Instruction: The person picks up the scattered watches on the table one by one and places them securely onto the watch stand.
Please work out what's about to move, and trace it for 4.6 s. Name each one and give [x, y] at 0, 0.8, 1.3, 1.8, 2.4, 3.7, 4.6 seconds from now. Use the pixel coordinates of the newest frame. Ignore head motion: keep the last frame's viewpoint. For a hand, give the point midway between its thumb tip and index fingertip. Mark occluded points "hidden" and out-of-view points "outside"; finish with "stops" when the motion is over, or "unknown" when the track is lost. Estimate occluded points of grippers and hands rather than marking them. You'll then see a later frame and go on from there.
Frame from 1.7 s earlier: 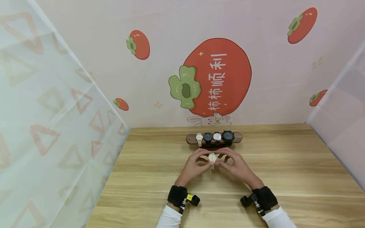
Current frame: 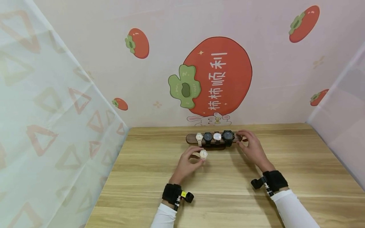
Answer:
cream wristwatch with round white dial: [204, 154] [192, 147] [189, 144] [187, 140] [185, 139] [188, 137] [189, 137]
left hand: [201, 155] [190, 148] [187, 145] [185, 142] [183, 140] [185, 138] [187, 138]

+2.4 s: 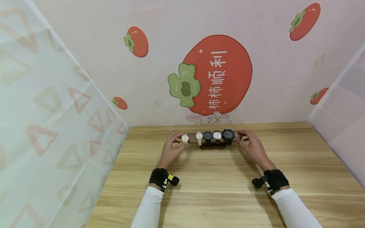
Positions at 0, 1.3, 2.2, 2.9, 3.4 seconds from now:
left hand: [183, 139] [185, 137] [187, 137] [189, 137] [190, 137]

